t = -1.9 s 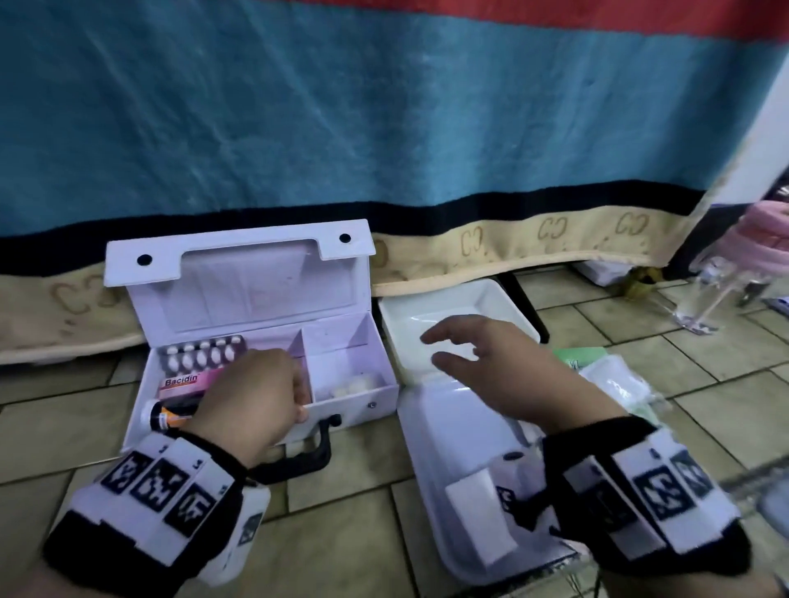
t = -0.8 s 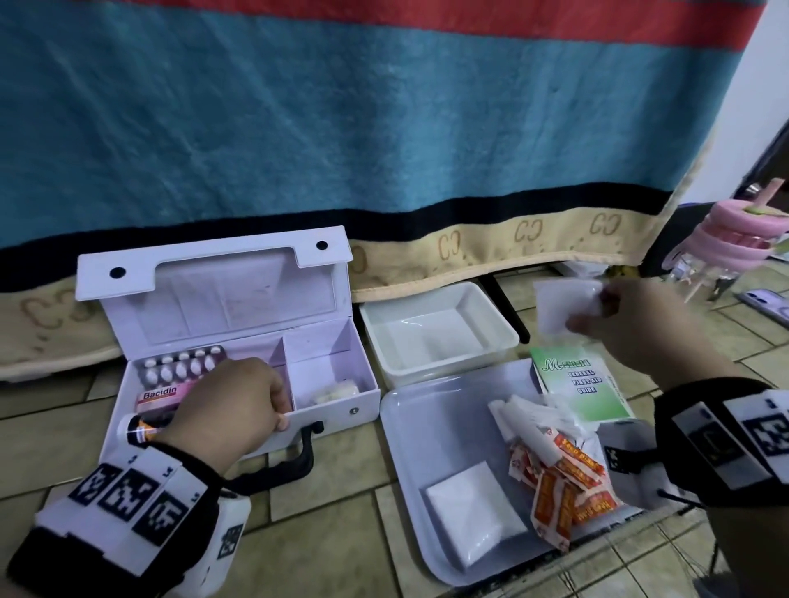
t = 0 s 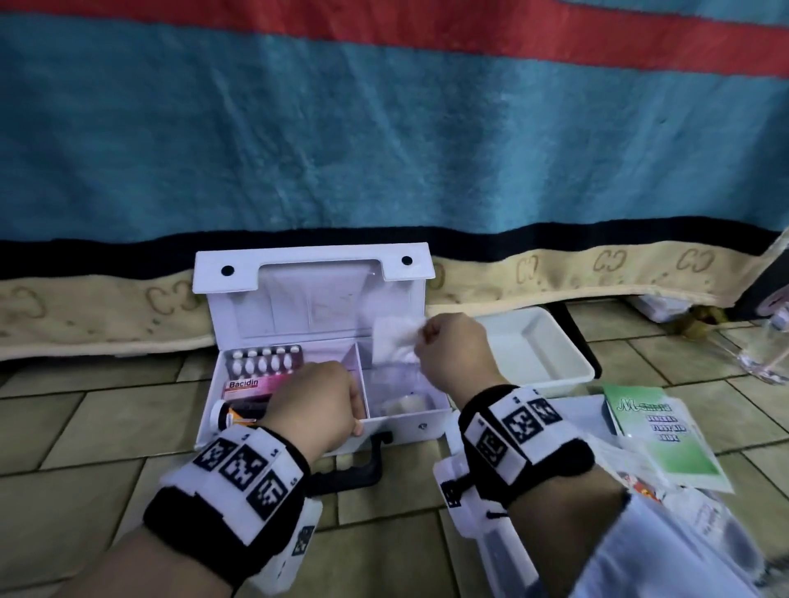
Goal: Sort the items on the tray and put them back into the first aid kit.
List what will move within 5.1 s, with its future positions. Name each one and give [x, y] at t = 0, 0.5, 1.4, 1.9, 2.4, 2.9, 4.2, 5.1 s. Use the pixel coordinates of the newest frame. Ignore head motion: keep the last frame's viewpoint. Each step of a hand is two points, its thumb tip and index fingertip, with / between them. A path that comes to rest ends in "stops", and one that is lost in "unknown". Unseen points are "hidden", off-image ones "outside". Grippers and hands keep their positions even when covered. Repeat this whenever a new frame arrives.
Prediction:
gauze in clear packet: [397, 342] [382, 363] [373, 370] [388, 379] [388, 379] [388, 379] hidden hidden
white square dressing pad: [544, 553] [544, 553] [544, 553] [544, 553] [535, 552] [395, 344] [373, 376] [384, 371]
white bandage roll: [612, 475] [612, 475] [612, 475] [612, 475] [612, 475] hidden hidden [606, 451]
left hand: [360, 428]/[361, 422] [358, 426]/[362, 419] [359, 430]/[361, 417] [358, 427]/[357, 415] [357, 425]/[362, 423] [351, 421]/[354, 427] [344, 420]/[358, 391] [363, 429]/[364, 425]
right hand: [428, 343]/[420, 349] [407, 370]/[408, 341] [384, 396]/[384, 381] [485, 326]/[458, 324] [536, 569]/[503, 497] [404, 343]/[395, 338] [400, 390]/[390, 381] [583, 458]/[622, 489]

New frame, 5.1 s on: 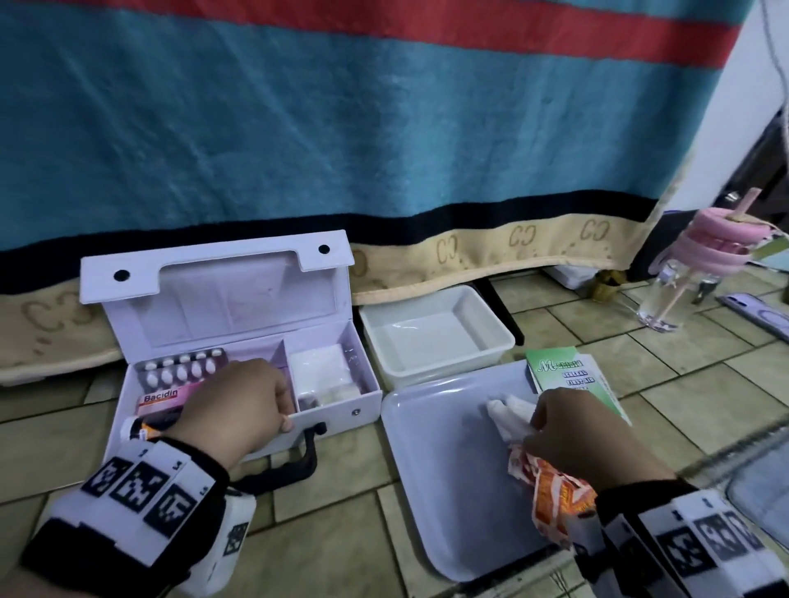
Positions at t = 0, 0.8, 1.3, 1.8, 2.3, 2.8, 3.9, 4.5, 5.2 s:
white bandage roll: [523, 409] [323, 384] [330, 378] [330, 378] [330, 378] [330, 378] [330, 378] hidden hidden
white bandage roll: [504, 420] [504, 420] [504, 420] [516, 430] [493, 428] [353, 347] [328, 386] stops
clear bag of cotton swabs: [544, 416] [544, 416] [544, 416] [544, 416] [523, 405] [502, 347] [319, 348] [317, 365] [320, 360]
left hand: [293, 423]/[291, 419] [290, 422]/[290, 417] [301, 414]/[293, 408] [505, 410]/[526, 415] [472, 408]/[482, 407] [360, 350]/[355, 340] [294, 425]/[270, 421] [288, 431]/[279, 423] [285, 427]/[272, 425]
right hand: [502, 419]/[538, 441] [361, 369]/[326, 363] [498, 342]/[468, 337] [590, 422]/[570, 392] [549, 410]/[572, 410] [528, 370]/[548, 374] [333, 336]/[321, 317] [331, 343]/[307, 350] [329, 337]/[303, 339]

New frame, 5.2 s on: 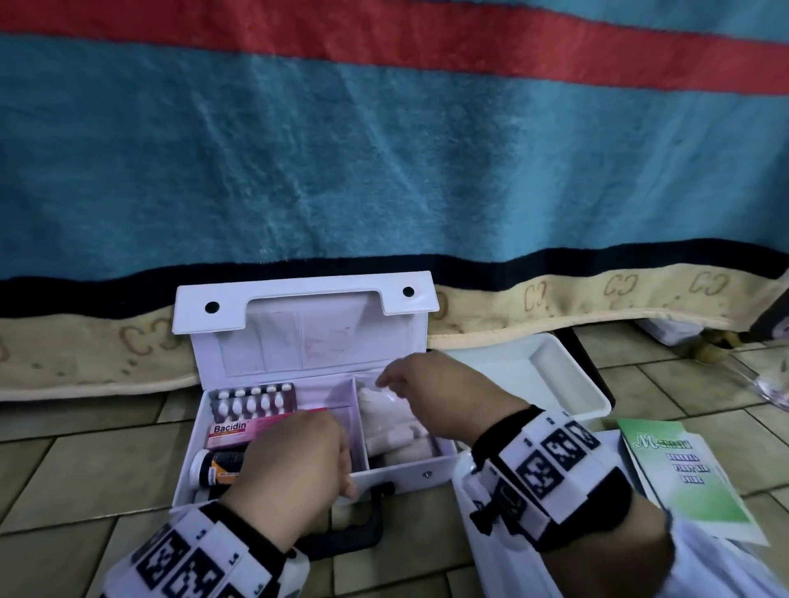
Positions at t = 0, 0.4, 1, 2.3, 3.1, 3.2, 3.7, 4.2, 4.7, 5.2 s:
green first aid booklet: [682, 472] [682, 472] [682, 472] [697, 398] [308, 286] [306, 246] [298, 257] [305, 269] [291, 275] [257, 327]
white lined card: [734, 499] [734, 499] [734, 499] [615, 441] [128, 265] [109, 240] [70, 237] [84, 245] [84, 247] [91, 248]
pale blue tray: [512, 555] [512, 555] [531, 505] [454, 465] stops
left hand: [351, 483]/[339, 481] [433, 466]/[402, 463] outside [611, 470]/[549, 418] [105, 274]/[167, 262] [76, 244]/[153, 244] [26, 224]/[117, 221] [36, 234]/[121, 226] stops
right hand: [403, 386]/[373, 383] [626, 414]/[611, 389] outside/[669, 565] [694, 413]/[696, 415] [323, 295]/[303, 297] [316, 260]/[294, 256] [326, 262]/[293, 244] [348, 267]/[307, 257] [329, 268]/[308, 261] [286, 316]/[257, 293]

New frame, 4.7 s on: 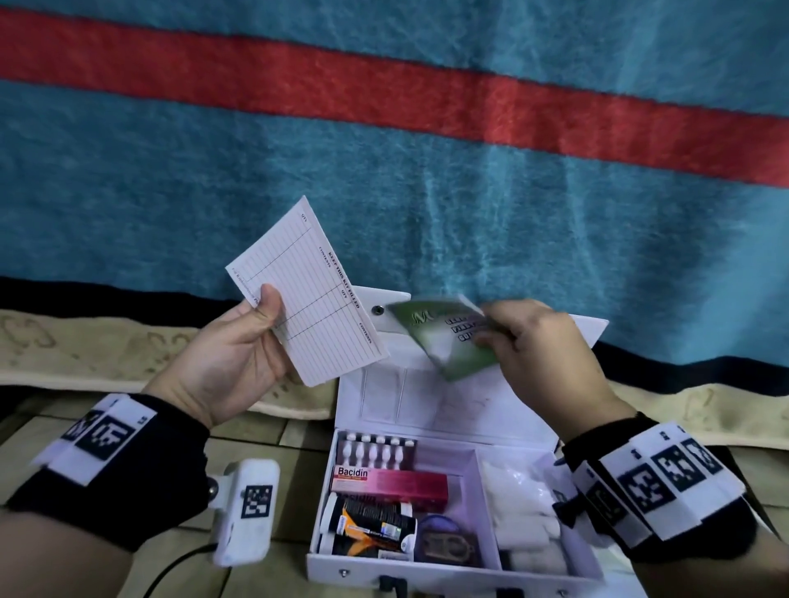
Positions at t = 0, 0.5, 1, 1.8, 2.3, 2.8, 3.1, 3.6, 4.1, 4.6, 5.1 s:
green first aid booklet: [448, 337] [403, 380] [376, 398] [373, 408] [406, 404] stops
white lined card: [307, 292] [311, 294] [334, 299] [340, 307] [391, 334] [468, 332] [496, 348] [471, 405] [486, 405] stops
left hand: [286, 274]/[315, 271] [286, 275]/[313, 270] [302, 292]/[336, 277] [310, 295]/[341, 281] [369, 321]/[389, 321] [420, 392]/[412, 355] [410, 385]/[410, 361] [409, 381]/[407, 366] [403, 384]/[403, 371] [404, 387]/[404, 370] [400, 389]/[400, 384]
right hand: [489, 338]/[471, 328] [437, 377]/[411, 348] [402, 376]/[385, 376] [405, 375]/[385, 379] [433, 383]/[426, 325] [499, 316]/[492, 311] [533, 334]/[499, 326] [511, 417]/[516, 427] [507, 369]/[484, 364] [500, 362]/[489, 365] [494, 380]/[490, 379]

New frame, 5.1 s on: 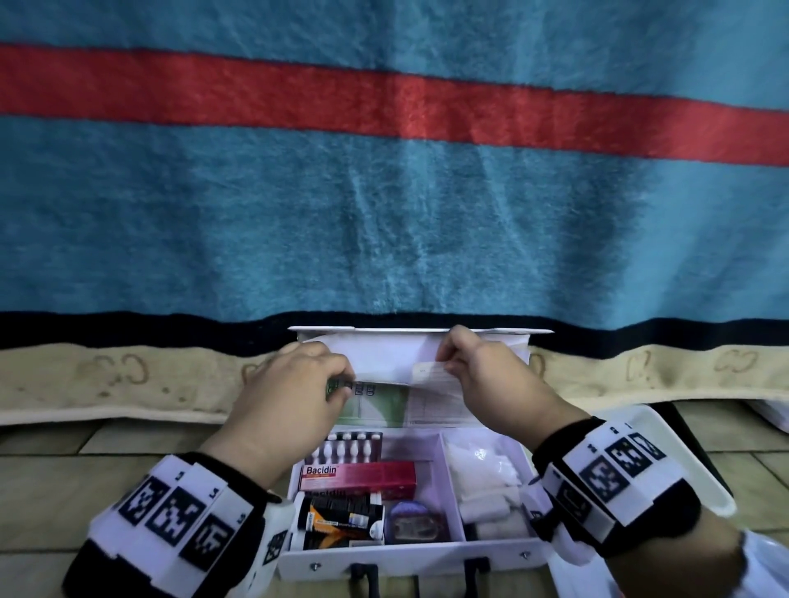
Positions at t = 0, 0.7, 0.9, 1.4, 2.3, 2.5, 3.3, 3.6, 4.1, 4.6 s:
white lined card: [441, 393] [459, 389] stops
orange adhesive bandage strip: hidden hidden hidden outside outside outside [436, 345] [428, 376] [415, 396] [414, 401]
left hand: [355, 382]/[357, 378] [466, 485]/[469, 458] [523, 562]/[525, 535] [469, 544]/[496, 547] [491, 534]/[506, 546] [494, 543]/[510, 548] [313, 554]/[319, 568] [320, 536]/[318, 549] [311, 533]/[318, 553] [316, 533]/[319, 546]
right hand: [447, 364]/[441, 364] [658, 442]/[628, 426] outside/[779, 588] outside outside outside [455, 348]/[467, 349] [433, 357]/[422, 352] [416, 377]/[414, 376] [416, 380]/[409, 386]

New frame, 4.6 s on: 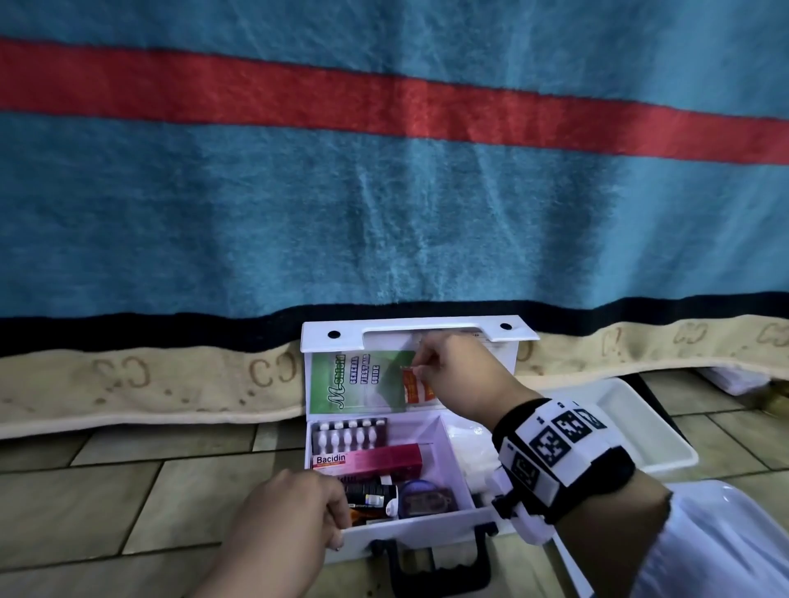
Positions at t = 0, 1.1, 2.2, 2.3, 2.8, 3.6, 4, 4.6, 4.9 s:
orange adhesive bandage strip: hidden hidden [699, 562] [683, 509] [477, 335] [451, 338] [453, 347] [451, 370] [451, 372]
left hand: [336, 514]/[343, 525] [317, 565]/[329, 541] [325, 557]/[355, 529] [325, 556]/[355, 532] [335, 532]/[347, 533] stops
right hand: [419, 365]/[414, 371] [703, 566]/[675, 539] [700, 566]/[724, 572] [683, 519]/[680, 523] [481, 337]/[473, 338] [453, 334]/[452, 329] [453, 349]/[451, 341] [453, 351]/[450, 361] [443, 345]/[457, 362]

